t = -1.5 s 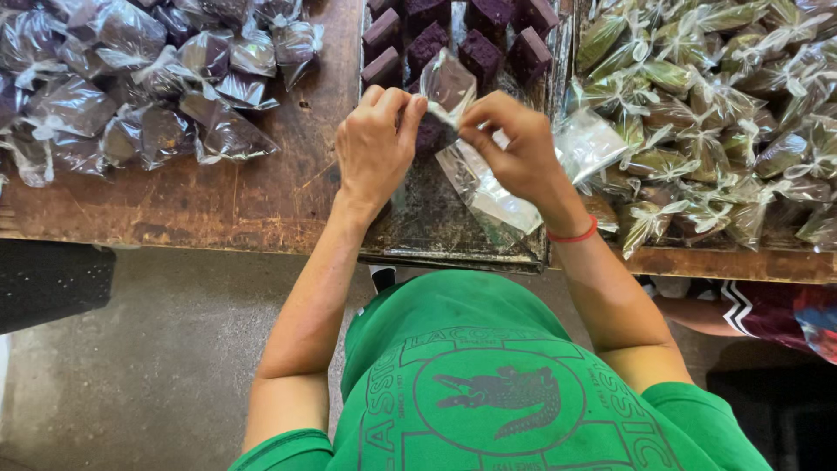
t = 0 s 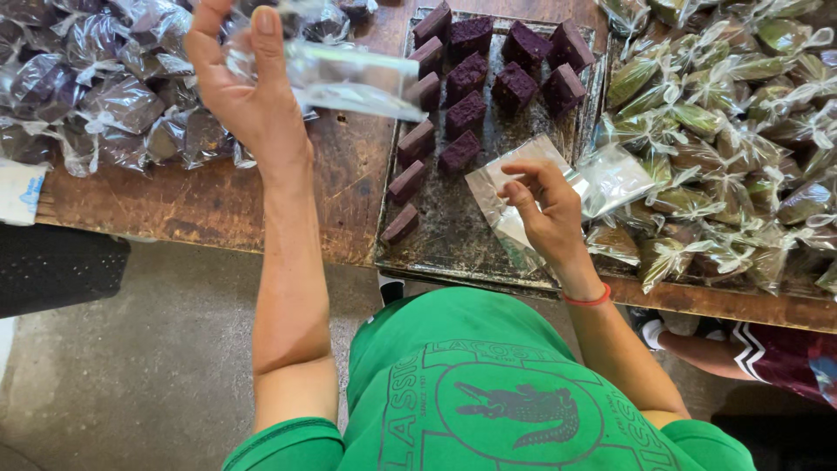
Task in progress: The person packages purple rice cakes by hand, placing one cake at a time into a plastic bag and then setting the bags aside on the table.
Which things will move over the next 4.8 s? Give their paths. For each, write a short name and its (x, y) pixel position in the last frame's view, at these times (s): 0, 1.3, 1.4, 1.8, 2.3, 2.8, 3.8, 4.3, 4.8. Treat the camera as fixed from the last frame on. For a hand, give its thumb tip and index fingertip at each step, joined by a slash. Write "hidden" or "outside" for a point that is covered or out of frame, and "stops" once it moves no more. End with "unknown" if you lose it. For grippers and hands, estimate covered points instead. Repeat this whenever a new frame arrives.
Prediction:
purple rice cake: (400, 224) hidden hidden hidden (394, 232) (466, 160) (505, 185) (506, 185) (563, 187)
clear plastic bag: (333, 76) (493, 192) (484, 199) (455, 197) (311, 188) (455, 194) (486, 213) (501, 186) (545, 183)
left hand: (276, 18)/(263, 9) (463, 164)/(454, 175) (467, 164)/(459, 172) (418, 182)/(427, 159) (287, 201)/(287, 175) (451, 189)/(446, 143) (485, 190)/(506, 148) (487, 174)/(504, 135) (522, 193)/(535, 146)
right hand: (508, 187)/(508, 169) (525, 163)/(537, 150) (502, 164)/(519, 157) (473, 180)/(478, 182) (412, 226)/(389, 212) (467, 185)/(479, 157) (490, 208)/(502, 164) (517, 202)/(533, 200) (580, 191)/(585, 188)

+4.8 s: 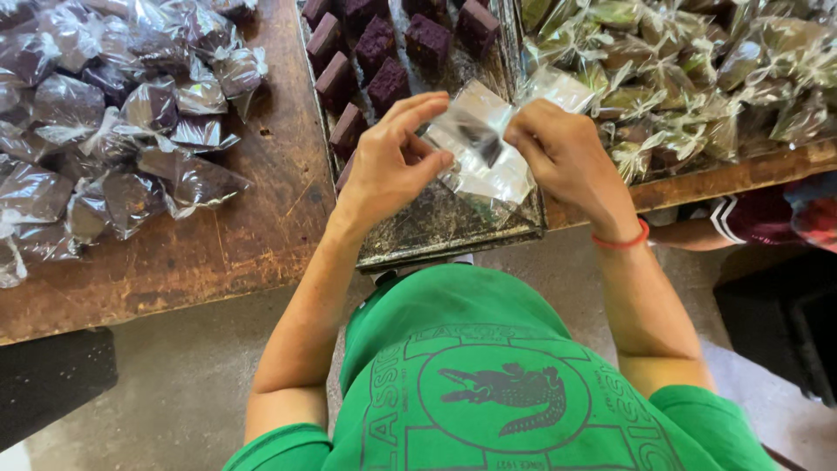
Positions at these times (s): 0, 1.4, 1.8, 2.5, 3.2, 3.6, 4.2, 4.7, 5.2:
purple rice cake: (479, 141) (435, 185) (436, 172) (159, 58) hidden hidden hidden hidden hidden
clear plastic bag: (468, 139) (434, 176) (435, 161) (156, 51) hidden hidden hidden hidden hidden
clear plastic bag: hidden hidden hidden hidden (486, 116) (489, 124) (451, 178) (440, 183) (420, 186)
left hand: (448, 156)/(444, 102) (427, 146)/(430, 138) (425, 146)/(432, 148) (162, 96)/(126, 81) (468, 91)/(467, 89) (482, 111)/(480, 105) (429, 136)/(437, 137) (430, 145)/(433, 149) (390, 171)/(388, 179)
right hand: (506, 136)/(511, 130) (439, 137)/(435, 140) (441, 156)/(439, 136) (552, 148)/(547, 144) (546, 194)/(544, 189) (502, 136)/(520, 105) (451, 125)/(449, 135) (438, 118)/(438, 125) (420, 160)/(423, 159)

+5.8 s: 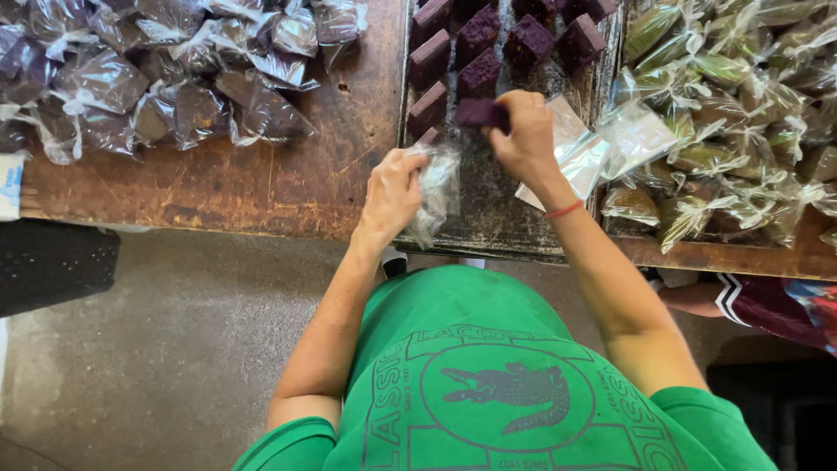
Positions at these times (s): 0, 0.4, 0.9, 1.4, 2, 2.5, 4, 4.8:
purple rice cake: (481, 114) (509, 126) (514, 165) (510, 146) (548, 141) (509, 194) hidden hidden
clear plastic bag: (433, 190) (474, 198) (502, 185) (516, 141) (540, 135) (502, 189) hidden hidden
clear plastic bag: hidden hidden hidden (485, 218) (490, 233) (449, 228) (376, 118) (493, 176)
left hand: (413, 169)/(424, 159) (474, 158)/(476, 117) (493, 180)/(514, 132) (491, 157)/(511, 105) (499, 170)/(508, 162) (504, 170)/(503, 173) (390, 94)/(383, 76) (488, 159)/(482, 168)
right hand: (491, 129)/(499, 104) (514, 141)/(538, 110) (503, 173)/(520, 144) (538, 154)/(547, 149) (584, 171)/(577, 166) (517, 175)/(517, 166) (504, 164)/(504, 147) (511, 156)/(531, 153)

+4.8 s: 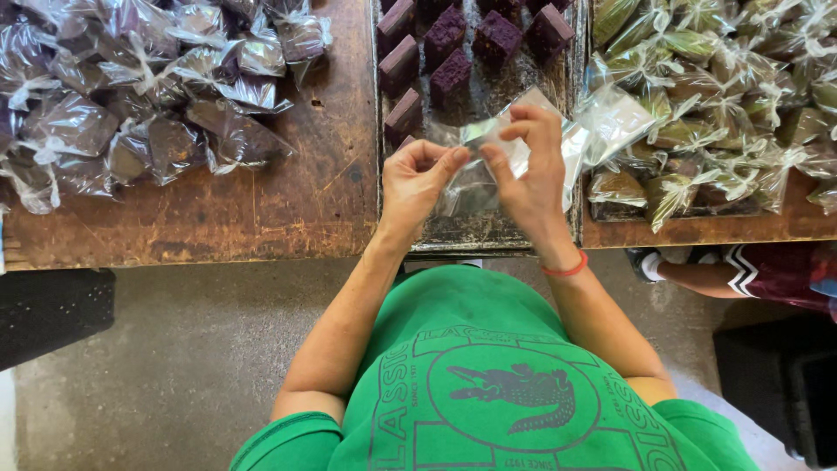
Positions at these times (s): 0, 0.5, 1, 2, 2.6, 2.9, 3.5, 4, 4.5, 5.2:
purple rice cake: (407, 143) (409, 151) (455, 122) (460, 178) (489, 195) (480, 191) (462, 184) (415, 168) (436, 198) (302, 14)
clear plastic bag: (468, 170) (366, 163) (403, 157) (461, 174) (486, 189) (459, 161) (457, 173) (417, 168) (439, 193) (310, 15)
left hand: (461, 154)/(458, 163) (332, 162)/(331, 147) (381, 176)/(378, 145) (435, 148)/(450, 123) (444, 146)/(449, 148) (449, 144)/(454, 140) (458, 152)/(454, 150) (399, 148)/(405, 150) (429, 176)/(432, 181) (284, 74)/(253, 46)
right hand: (483, 149)/(503, 144) (434, 161)/(425, 141) (468, 128)/(470, 114) (490, 178)/(490, 177) (502, 156)/(499, 156) (468, 177)/(461, 167) (470, 170)/(467, 163) (485, 180)/(489, 179) (480, 210)/(487, 211) (516, 222)/(515, 212)

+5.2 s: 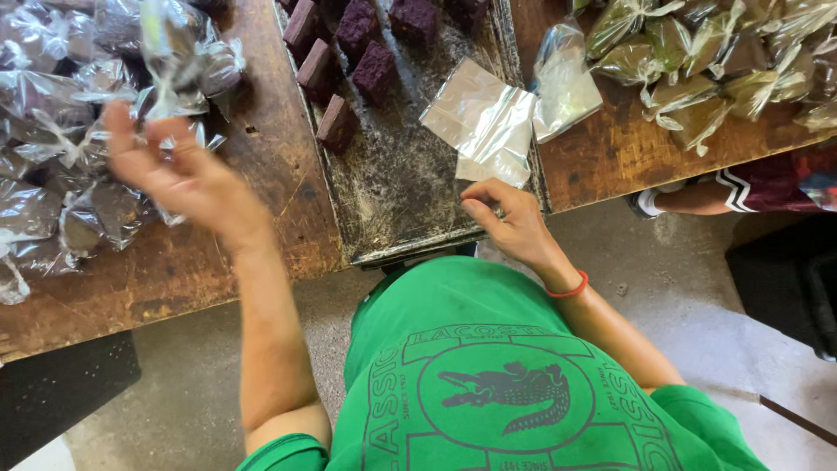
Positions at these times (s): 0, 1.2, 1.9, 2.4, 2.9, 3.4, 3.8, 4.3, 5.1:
purple rice cake: (467, 9) (467, 9) (467, 9) (467, 9) (467, 9) (467, 9) (467, 9) (467, 9) outside
clear plastic bag: hidden (447, 147) (417, 154) (424, 172) (408, 163) (410, 164) (399, 150) (401, 145) (388, 129)
left hand: (167, 127)/(124, 108) (443, 114)/(449, 109) (405, 99)/(397, 94) (410, 120)/(414, 123) (386, 118)/(391, 117) (379, 118)/(387, 116) (381, 118)/(366, 106) (371, 141)/(373, 101) (366, 139)/(360, 104)
right hand: (469, 207)/(467, 196) (460, 87)/(462, 51) (427, 108)/(432, 118) (446, 91)/(449, 113) (415, 88)/(432, 96) (452, 79)/(456, 82) (420, 103)/(425, 79) (431, 115)/(411, 104) (454, 2)/outside

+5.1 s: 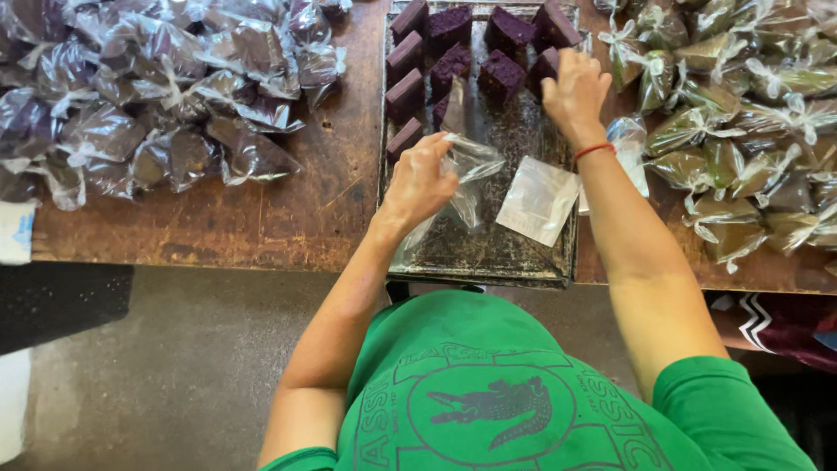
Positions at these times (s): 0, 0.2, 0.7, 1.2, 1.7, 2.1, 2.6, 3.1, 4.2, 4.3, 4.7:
purple rice cake: (548, 69) (563, 63) (476, 151) (474, 164) (474, 172) (475, 110) (476, 161) (478, 204) (464, 182) (420, 72) hidden
clear plastic bag: (464, 164) (454, 154) (467, 160) (462, 174) (471, 161) (473, 117) (456, 176) (477, 194) (468, 176) (428, 63) hidden
clear plastic bag: hidden hidden hidden (440, 239) (433, 235) (439, 211) (440, 238) (411, 220) (412, 251) (417, 245) (405, 173)
left hand: (444, 166)/(447, 136) (439, 155)/(437, 130) (460, 159)/(461, 118) (464, 175)/(469, 120) (456, 169)/(453, 140) (453, 154)/(450, 147) (445, 141)/(454, 149) (470, 173)/(472, 165) (408, 190)/(413, 174) (420, 190)/(421, 171) (431, 172)/(366, 113)
right hand: (544, 75)/(565, 51) (566, 72)/(584, 59) (493, 174)/(503, 149) (470, 174)/(477, 150) (495, 173)/(499, 159) (509, 154)/(510, 158) (464, 175)/(462, 168) (478, 164)/(472, 163) (467, 139)/(473, 145) (439, 97)/(438, 94) (435, 157)/(430, 162)

